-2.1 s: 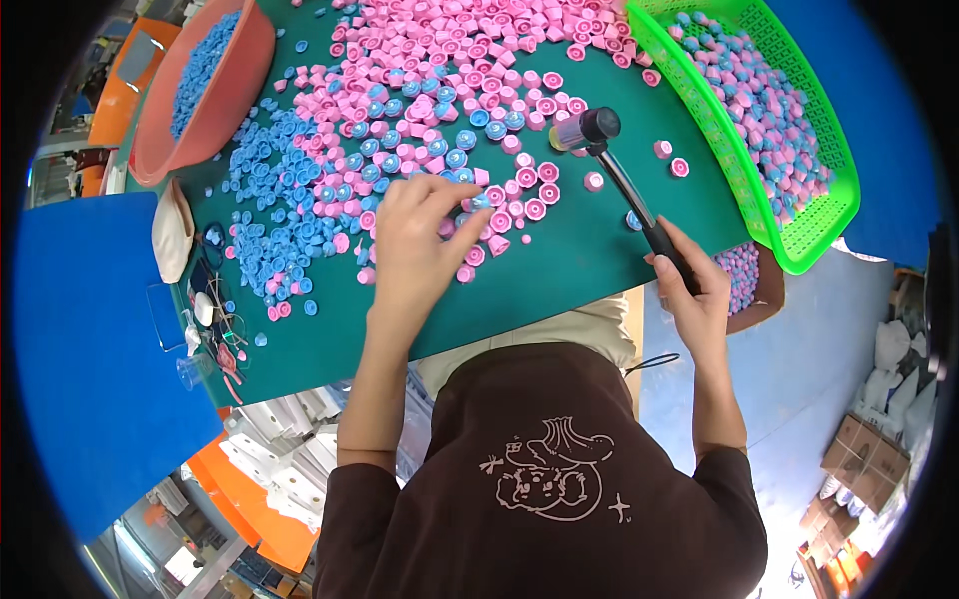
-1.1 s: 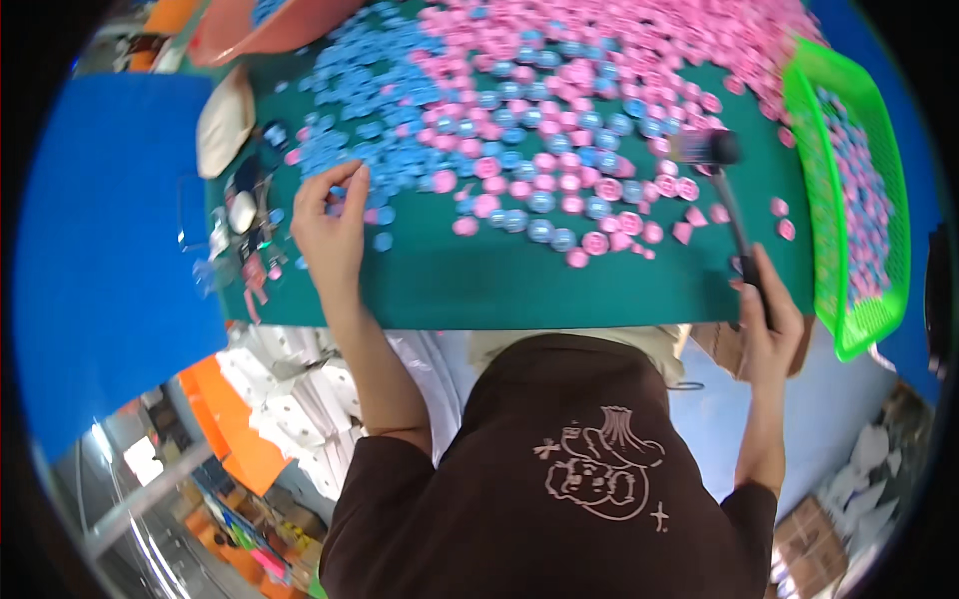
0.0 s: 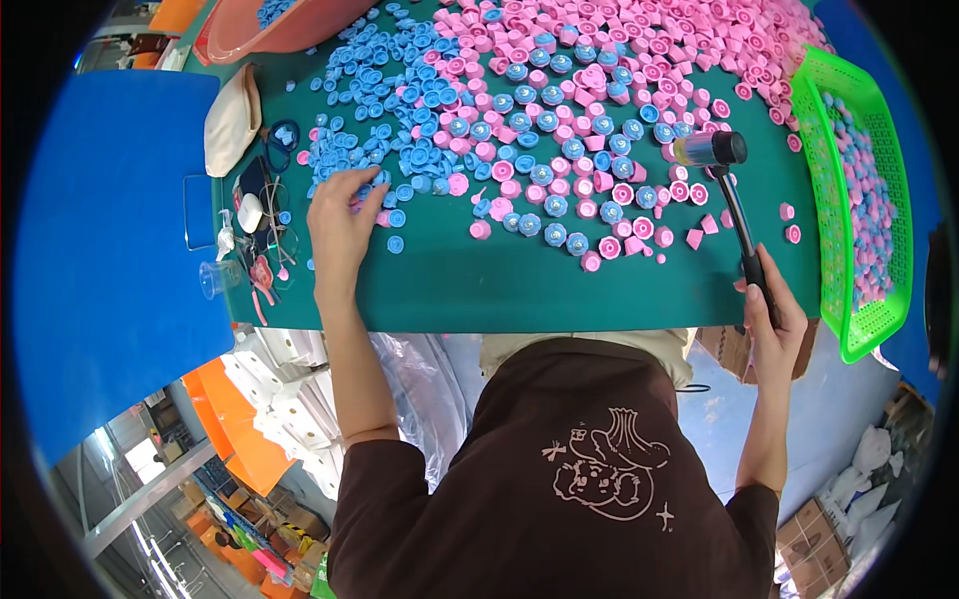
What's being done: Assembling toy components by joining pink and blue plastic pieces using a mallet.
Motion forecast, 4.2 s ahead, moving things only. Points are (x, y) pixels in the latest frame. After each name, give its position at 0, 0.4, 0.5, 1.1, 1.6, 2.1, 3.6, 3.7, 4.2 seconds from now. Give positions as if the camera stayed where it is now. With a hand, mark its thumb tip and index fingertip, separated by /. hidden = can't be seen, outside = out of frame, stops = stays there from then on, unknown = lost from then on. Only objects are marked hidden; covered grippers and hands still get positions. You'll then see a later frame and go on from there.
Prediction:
black-handled mallet: (736, 210) (726, 221) (725, 222) (692, 265) (683, 269) (675, 274) (711, 237) (724, 244) (707, 267)
blue plastic cap: (381, 178) (363, 169) (373, 167) (607, 247) stops
blue plastic cap: hidden hidden hidden hidden hidden hidden hidden (464, 187) (638, 226)
left hand: (386, 187)/(375, 173) (364, 182)/(351, 164) (392, 183)/(376, 164) (604, 263)/(597, 237) (608, 260)/(598, 234) (608, 260)/(598, 234) (444, 195)/(428, 183) (477, 205)/(459, 189) (634, 236)/(632, 214)
right hand: (751, 285)/(761, 245) (742, 295)/(754, 254) (741, 300)/(753, 258) (714, 335)/(724, 293) (707, 338)/(717, 296) (704, 338)/(712, 297) (731, 315)/(743, 271) (733, 320)/(747, 276) (723, 337)/(734, 297)

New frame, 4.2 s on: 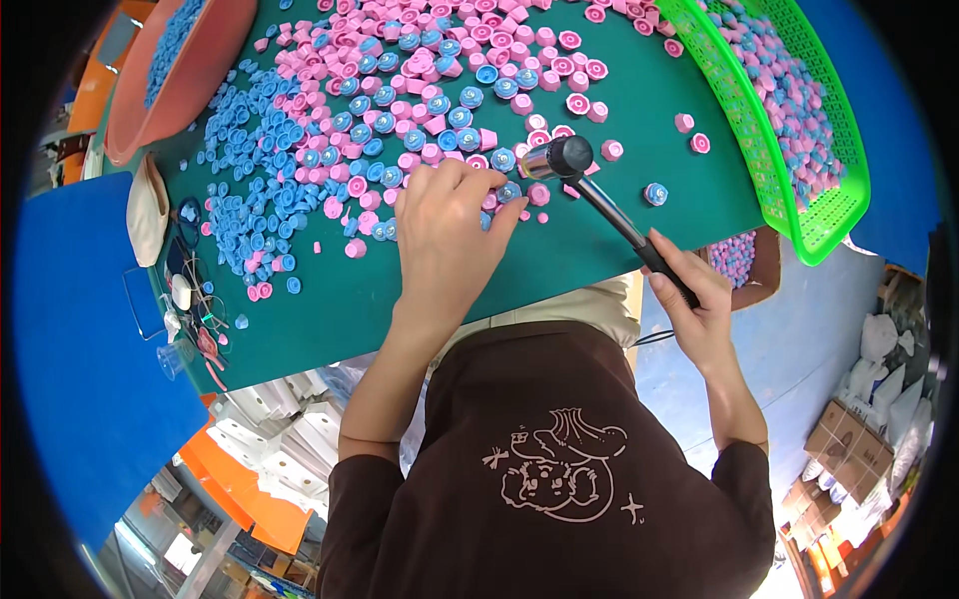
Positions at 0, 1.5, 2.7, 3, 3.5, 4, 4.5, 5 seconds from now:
black-handled mallet: (608, 210) (596, 169) (584, 163) (601, 142) (627, 154) (642, 217) (665, 198) (651, 206)
blue plastic cap: hidden (281, 215) (475, 165) stops
blue plastic cap: hidden hidden hidden hidden (254, 220) (482, 183) (565, 197) (583, 168)
left hand: (512, 204)/(499, 182) (299, 223)/(279, 215) (239, 225)/(233, 224) (256, 212)/(249, 212) (259, 219)/(244, 214) (471, 217)/(464, 187) (542, 214)/(548, 187) (573, 185)/(570, 159)
right hand: (651, 279)/(650, 232) (640, 247)/(640, 193) (635, 229)/(621, 178) (646, 216)/(642, 166) (669, 236)/(668, 188) (687, 280)/(687, 237) (697, 267)/(701, 227) (687, 275)/(691, 232)

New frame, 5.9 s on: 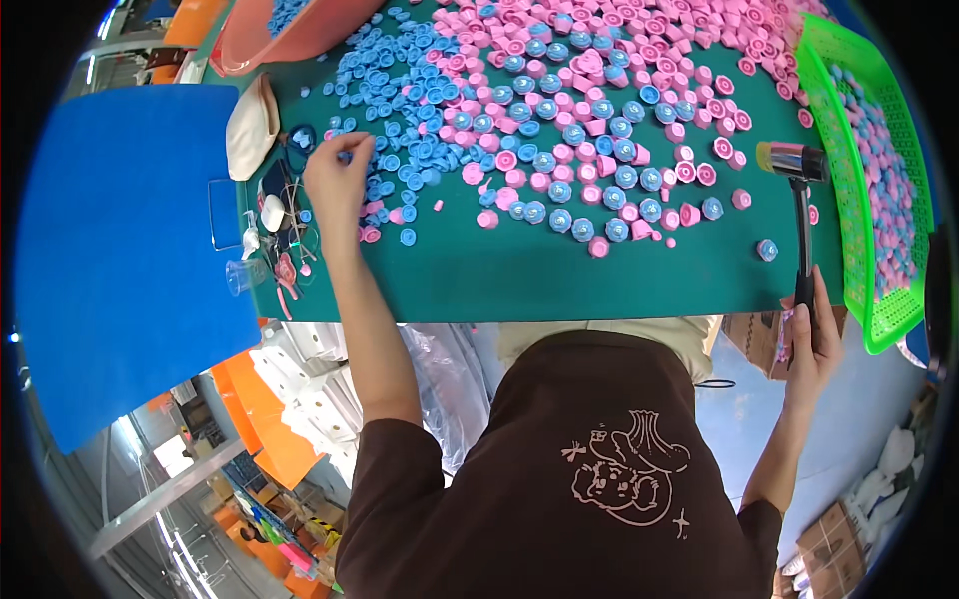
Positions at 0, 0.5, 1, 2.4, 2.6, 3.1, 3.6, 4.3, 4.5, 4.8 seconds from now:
black-handled mallet: (803, 225) (776, 229) (738, 267) (756, 264) (757, 270) (795, 240) (766, 235) (771, 230) (756, 212) (779, 209)
left hand: (372, 139)/(361, 136) (360, 162)/(351, 154) (356, 150)/(342, 145) (684, 231)/(706, 194) (676, 226)/(696, 186) (399, 110)/(389, 105) (460, 132)/(448, 111) (362, 101)/(356, 94) (387, 46)/(360, 39) (406, 121)/(391, 98)
right hand: (800, 309)/(812, 271) (779, 311)/(791, 272) (758, 336)/(769, 295) (766, 336)/(780, 298) (764, 341)/(781, 306) (788, 317)/(803, 282) (772, 310)/(788, 270) (776, 302)/(790, 263) (771, 291)/(782, 248) (779, 287)/(776, 249)

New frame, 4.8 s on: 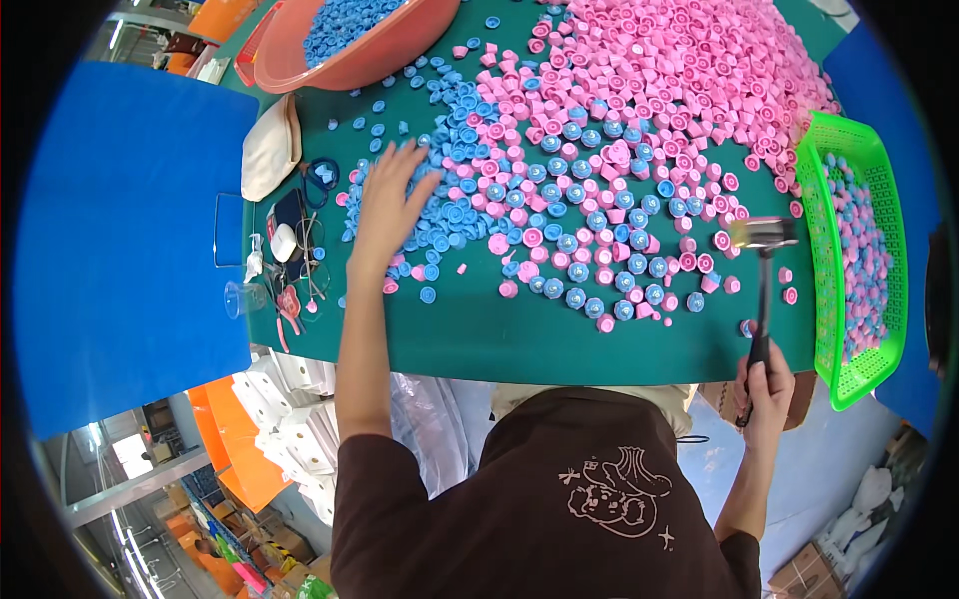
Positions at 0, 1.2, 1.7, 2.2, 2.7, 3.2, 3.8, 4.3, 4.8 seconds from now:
black-handled mallet: (766, 292) (769, 305) (769, 307) (747, 302) (735, 314) (742, 297) (779, 282) (767, 293) (764, 284)
left hand: (436, 177)/(422, 150) (429, 165)/(417, 159) (400, 164)/(387, 160) (671, 273)/(676, 243) (681, 277)/(687, 250) (483, 193)/(468, 174) (390, 200)/(379, 187) (379, 189)/(360, 178) (708, 246)/(717, 226)
right hand: (759, 359)/(759, 326) (754, 373)/(768, 340) (759, 374)/(770, 341) (747, 370)/(759, 334) (741, 377)/(754, 343) (750, 362)/(763, 321) (765, 346)/(781, 311) (766, 360)/(782, 325) (766, 352)/(780, 316)

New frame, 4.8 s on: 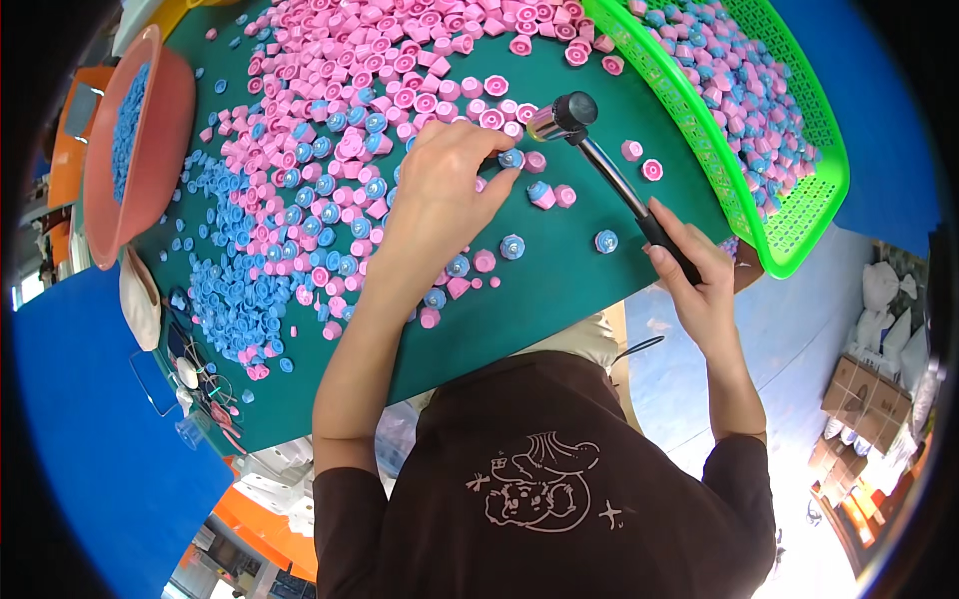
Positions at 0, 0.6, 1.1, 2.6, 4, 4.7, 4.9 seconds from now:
black-handled mallet: (611, 175) (609, 180) (659, 132) (588, 145) (589, 125) (618, 141) (613, 148)
left hand: (509, 173)/(507, 145) (509, 173)/(500, 141) (193, 293)/(190, 289) (502, 137)/(494, 108) (214, 320)/(205, 307) (535, 128)/(527, 105) (530, 136)/(523, 106)
right hand: (651, 253)/(652, 202) (651, 257)/(650, 205) (687, 221)/(683, 174) (644, 217)/(637, 166) (640, 202)/(633, 150) (660, 215)/(658, 167) (657, 219)/(656, 169)

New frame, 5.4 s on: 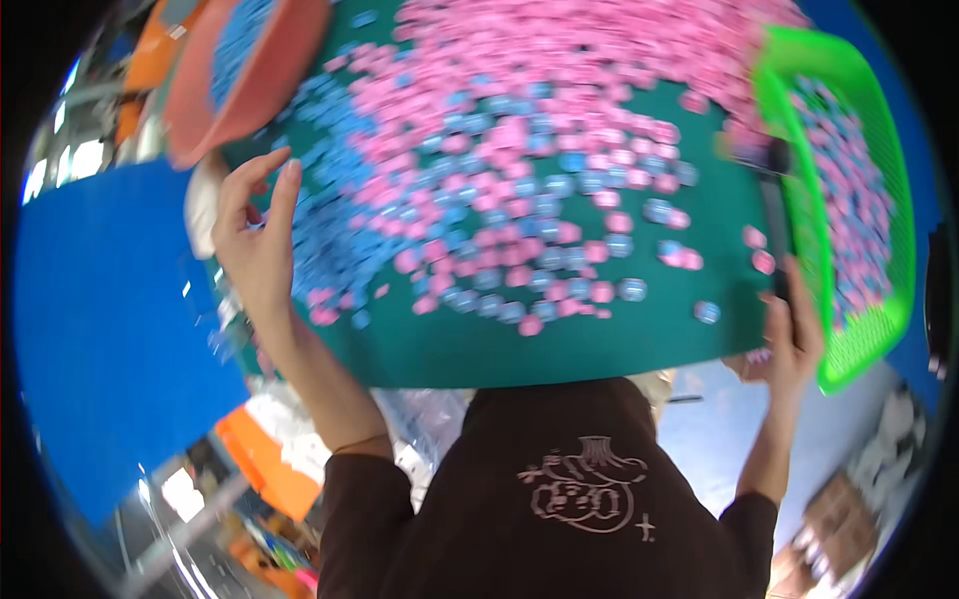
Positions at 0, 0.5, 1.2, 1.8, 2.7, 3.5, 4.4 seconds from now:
black-handled mallet: (776, 217) (743, 187) (740, 189) (738, 196) (738, 200) (740, 199) (776, 173)
blue plastic cap: hidden hidden (494, 98) (477, 69) (572, 82) (650, 136) (676, 137)
left hand: (297, 169)/(286, 159) (317, 196)/(309, 186) (487, 101)/(502, 76) (460, 46)/(500, 44) (567, 57)/(589, 61) (650, 142)/(661, 120) (276, 172)/(274, 165)
right hand: (777, 299)/(790, 258) (758, 269)/(767, 224) (750, 276)/(762, 232) (748, 280)/(757, 237) (749, 285)/(759, 242) (752, 281)/(761, 240) (778, 253)/(786, 212)

